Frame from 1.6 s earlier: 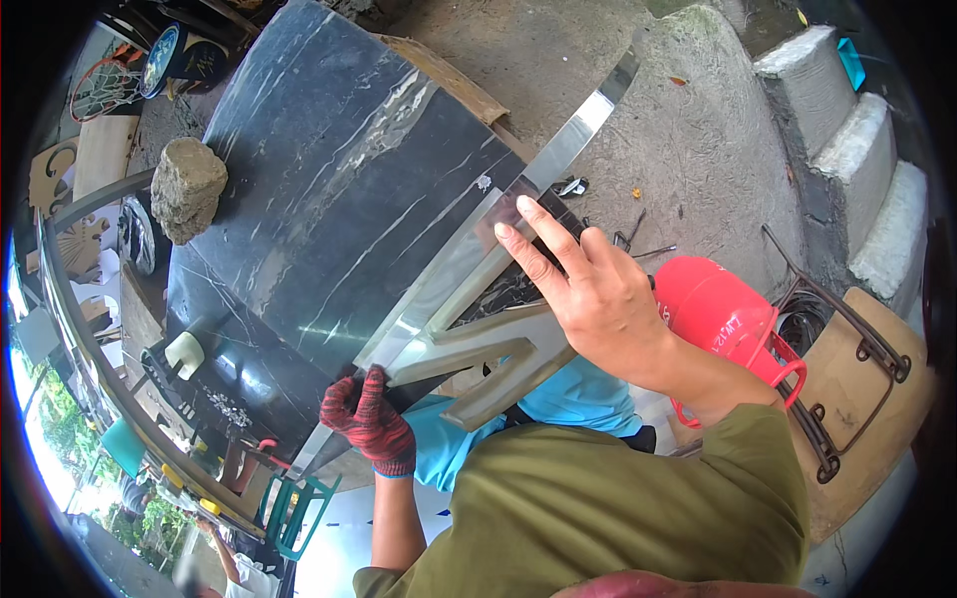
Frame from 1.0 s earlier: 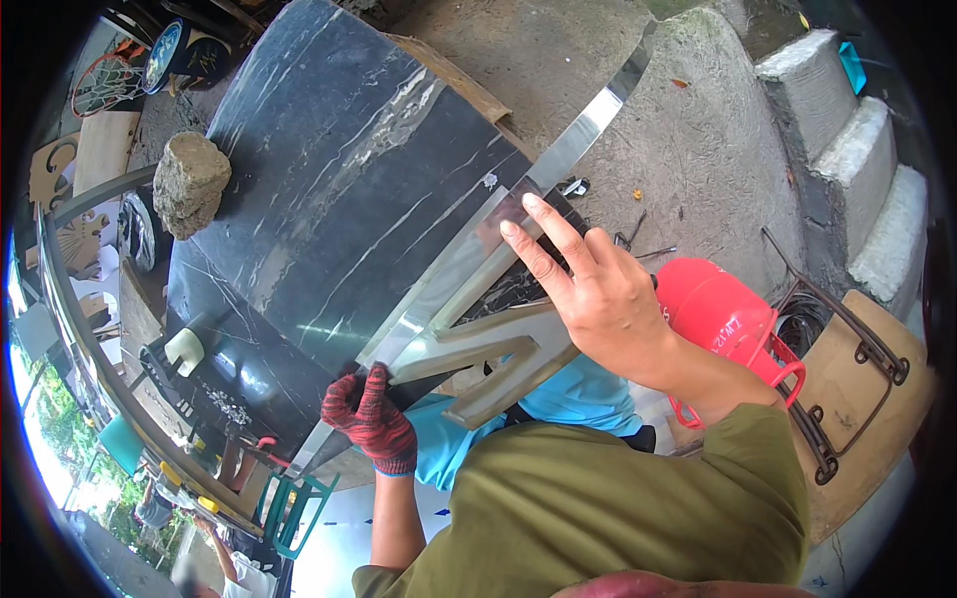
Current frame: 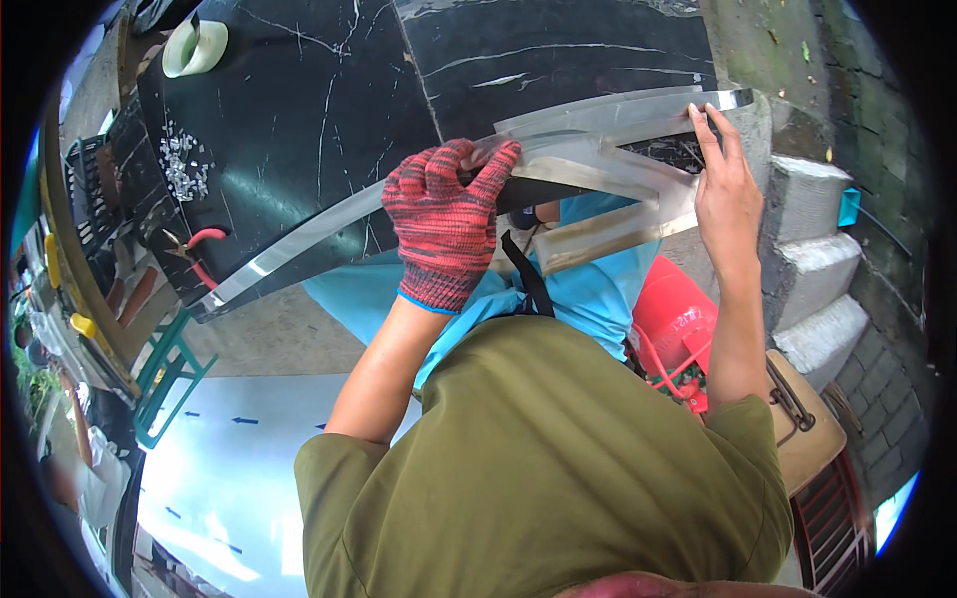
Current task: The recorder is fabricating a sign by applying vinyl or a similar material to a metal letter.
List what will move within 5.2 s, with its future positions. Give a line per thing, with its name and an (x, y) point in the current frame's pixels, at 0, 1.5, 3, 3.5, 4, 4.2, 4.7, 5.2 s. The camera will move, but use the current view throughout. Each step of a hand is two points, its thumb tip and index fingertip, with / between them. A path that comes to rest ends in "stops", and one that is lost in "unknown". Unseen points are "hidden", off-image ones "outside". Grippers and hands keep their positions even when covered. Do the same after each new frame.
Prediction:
metal letter N: (598, 164) (588, 176) (525, 194) (565, 177) (570, 182) (588, 178) (594, 166) (637, 182)
long shiny metal strip: (501, 147) (547, 131) (492, 149) (539, 132) (531, 139) (516, 137) (501, 149) (502, 142)
thin metal scriber tool: hidden (640, 174) hidden hidden hidden hidden (662, 188) (556, 175)
left hand: (480, 192)/(511, 154) (442, 188)/(476, 162) (427, 194)/(452, 172) (419, 198)/(441, 175) (425, 199)/(453, 175) (449, 192)/(485, 164) (487, 193)/(516, 153) (501, 194)/(520, 152)
right hand: (714, 166)/(694, 108) (669, 174)/(651, 107) unknown

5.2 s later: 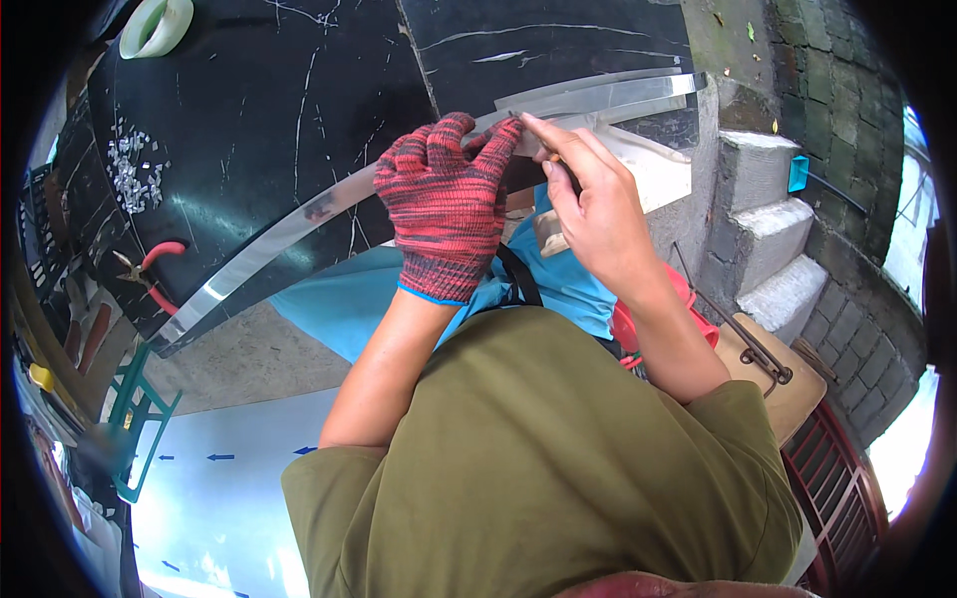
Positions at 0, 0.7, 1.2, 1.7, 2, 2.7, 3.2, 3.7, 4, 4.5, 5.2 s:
metal letter N: (631, 158) (606, 147) (601, 140) stops
thin metal scriber tool: (550, 155) (531, 164) (526, 170) (523, 168) hidden hidden hidden hidden hidden hidden hidden
left hand: (488, 179)/(510, 134) (474, 188)/(498, 142) (476, 182)/(500, 141) (477, 187)/(495, 146) (478, 183)/(493, 149) (475, 185)/(487, 147) (473, 178)/(489, 149) (476, 175)/(489, 145) (476, 175)/(489, 146) (476, 174)/(487, 148) (478, 171)/(490, 141)
right hand: (554, 166)/(531, 119) (546, 174)/(517, 125) (541, 182)/(510, 132) (536, 182)/(508, 132) (531, 185)/(507, 132) (531, 194)/(506, 133) (527, 203)/(504, 140) (533, 198)/(511, 139) (532, 189)/(507, 134) (535, 193)/(505, 134) (564, 184)/(544, 133)

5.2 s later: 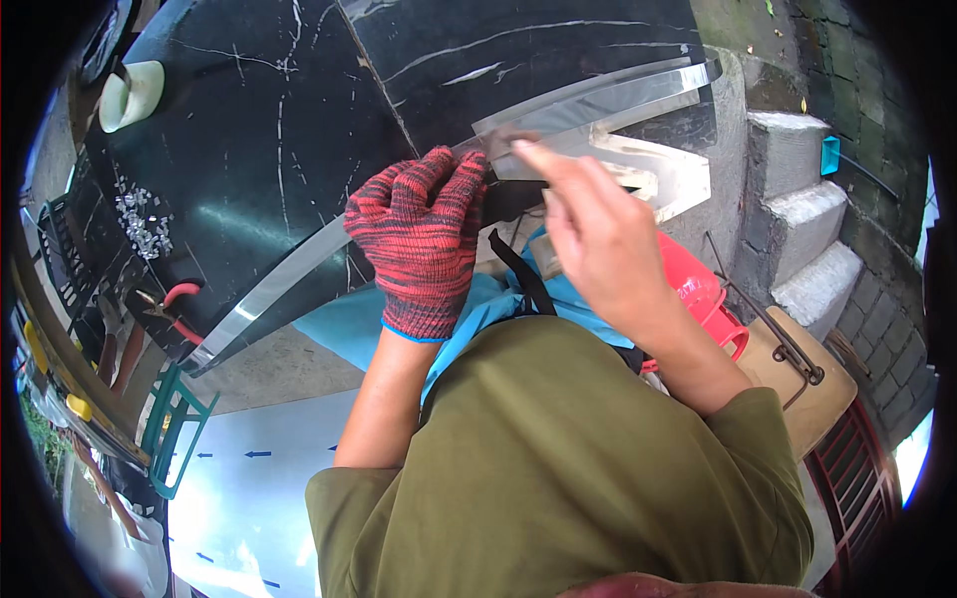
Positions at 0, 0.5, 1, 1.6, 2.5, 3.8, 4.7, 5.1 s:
metal letter N: (601, 154) (602, 146) (577, 141) (533, 173) (498, 191) (508, 192) stops
long shiny metal strip: (470, 148) (449, 145) (441, 128) (447, 105) (420, 110) (441, 127) (448, 147) (444, 149)
thin metal scriber tool: hidden (701, 166) (688, 205) (579, 263) (549, 297) (564, 144) (568, 176) (565, 177)
left hand: (473, 192)/(479, 162) (455, 182)/(474, 153) (415, 160)/(430, 118) (419, 136)/(436, 108) (478, 107)/(489, 81) (402, 178)/(390, 124) (406, 189)/(386, 159) (401, 192)/(383, 162)
right hand: (564, 201)/(535, 150) (700, 171)/(697, 159) (669, 196)/(667, 186) (543, 280)/(553, 261) (530, 304)/(522, 299) (594, 144)/(558, 87) (592, 159)/(561, 103) (588, 157)/(561, 105)

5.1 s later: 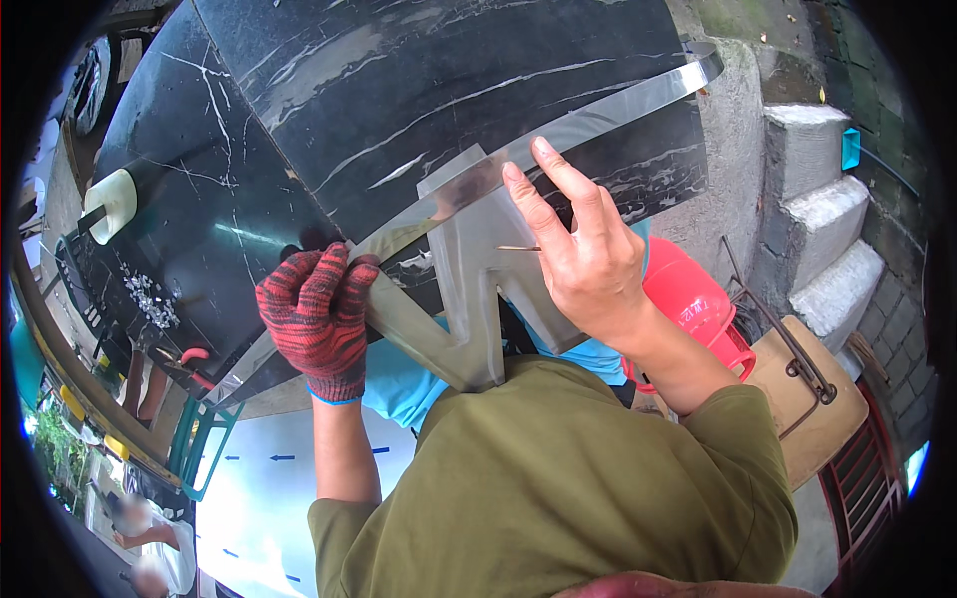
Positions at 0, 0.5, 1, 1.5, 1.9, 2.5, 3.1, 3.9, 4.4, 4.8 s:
long shiny metal strip: (398, 232) (398, 230) (403, 227) (405, 227) (404, 226) (403, 227) (399, 216) (401, 215) (401, 213) (403, 205)
left hand: (368, 268)/(342, 250) (368, 269)/(355, 240) (363, 275)/(369, 238) (361, 275)/(372, 239) (360, 272)/(371, 236) (360, 269)/(371, 235) (352, 266)/(366, 225) (353, 263)/(366, 221) (358, 260)/(369, 222) (383, 255)/(416, 215)
right hand: (556, 218)/(516, 171) (558, 218)/(516, 164) (556, 218)/(513, 170) (556, 215)/(515, 163) (559, 216)/(516, 164) (558, 213)/(513, 162) (563, 216)/(508, 155) stops

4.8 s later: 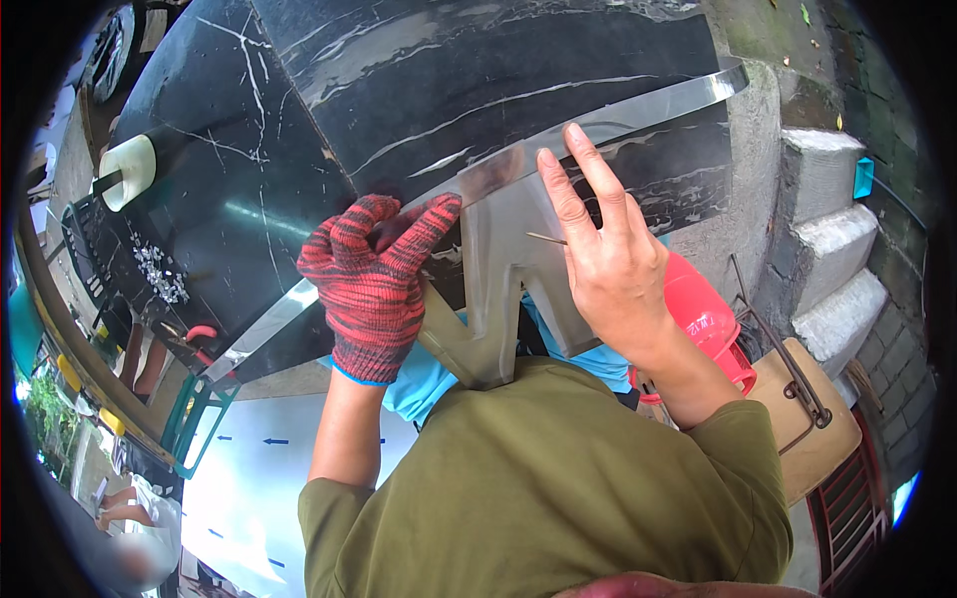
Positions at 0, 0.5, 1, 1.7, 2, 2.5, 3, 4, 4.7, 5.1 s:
metal letter N: (493, 263) (491, 264) (491, 266) (491, 264) (493, 265) (492, 275) (496, 278) (491, 267) (490, 282) (491, 282)
thin metal scriber tool: (553, 239) (549, 238) (548, 242) (549, 242) (571, 248) (545, 262) (503, 192) (495, 208) (490, 187) (491, 187)
right hand: (591, 219)/(549, 152) (591, 222)/(548, 154) (585, 222)/(545, 156) (587, 222)/(545, 156) (592, 238)/(560, 167) (544, 274)/(513, 188) (550, 244)/(524, 188) (538, 248)/(516, 193) (529, 240)/(506, 193) (529, 241)/(506, 190)

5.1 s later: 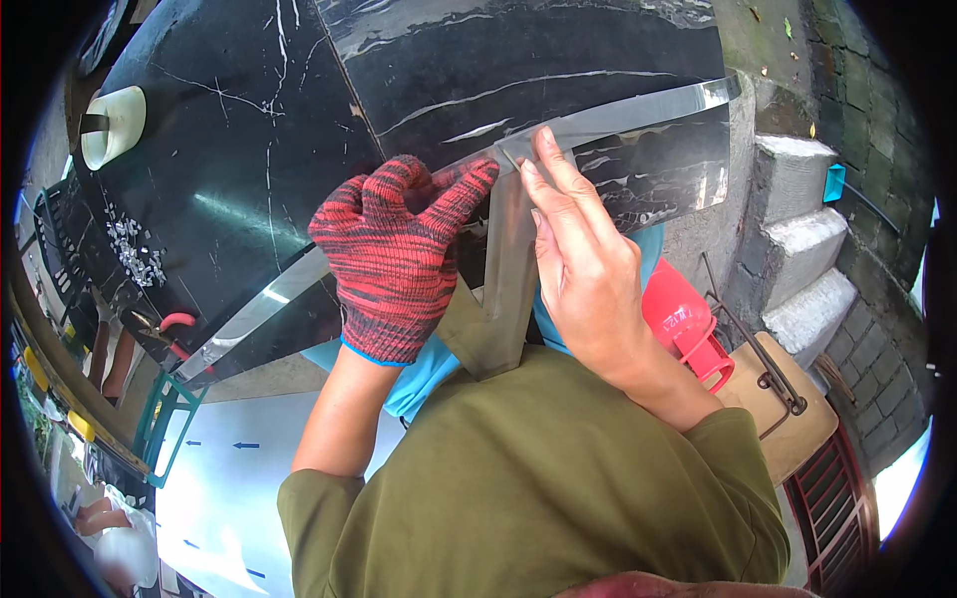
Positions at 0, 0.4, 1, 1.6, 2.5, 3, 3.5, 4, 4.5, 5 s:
long shiny metal strip: (456, 169) (457, 169) (456, 169) (455, 172) (456, 169) (457, 168) (457, 169) (451, 164) (427, 174) (412, 161)
thin metal scriber tool: (514, 164) (511, 164) (512, 165) (512, 166) (514, 171) (519, 164) (513, 164) (515, 160) (517, 153) (617, 231)
left hand: (435, 225)/(488, 175) (431, 225)/(484, 178) (431, 225)/(483, 178) (433, 232)/(483, 182) (430, 225)/(481, 176) (433, 223)/(482, 177) (432, 229)/(481, 177) (432, 212)/(481, 167) (386, 210)/(390, 175) (385, 202)/(389, 161)
right hand: (547, 221)/(533, 167) (545, 223)/(529, 168) (542, 225)/(527, 172) (546, 217)/(526, 177) (540, 223)/(533, 182) (546, 218)/(533, 171) (544, 219)/(533, 176) (564, 220)/(542, 177) (561, 208)/(543, 165) (592, 254)/(599, 226)

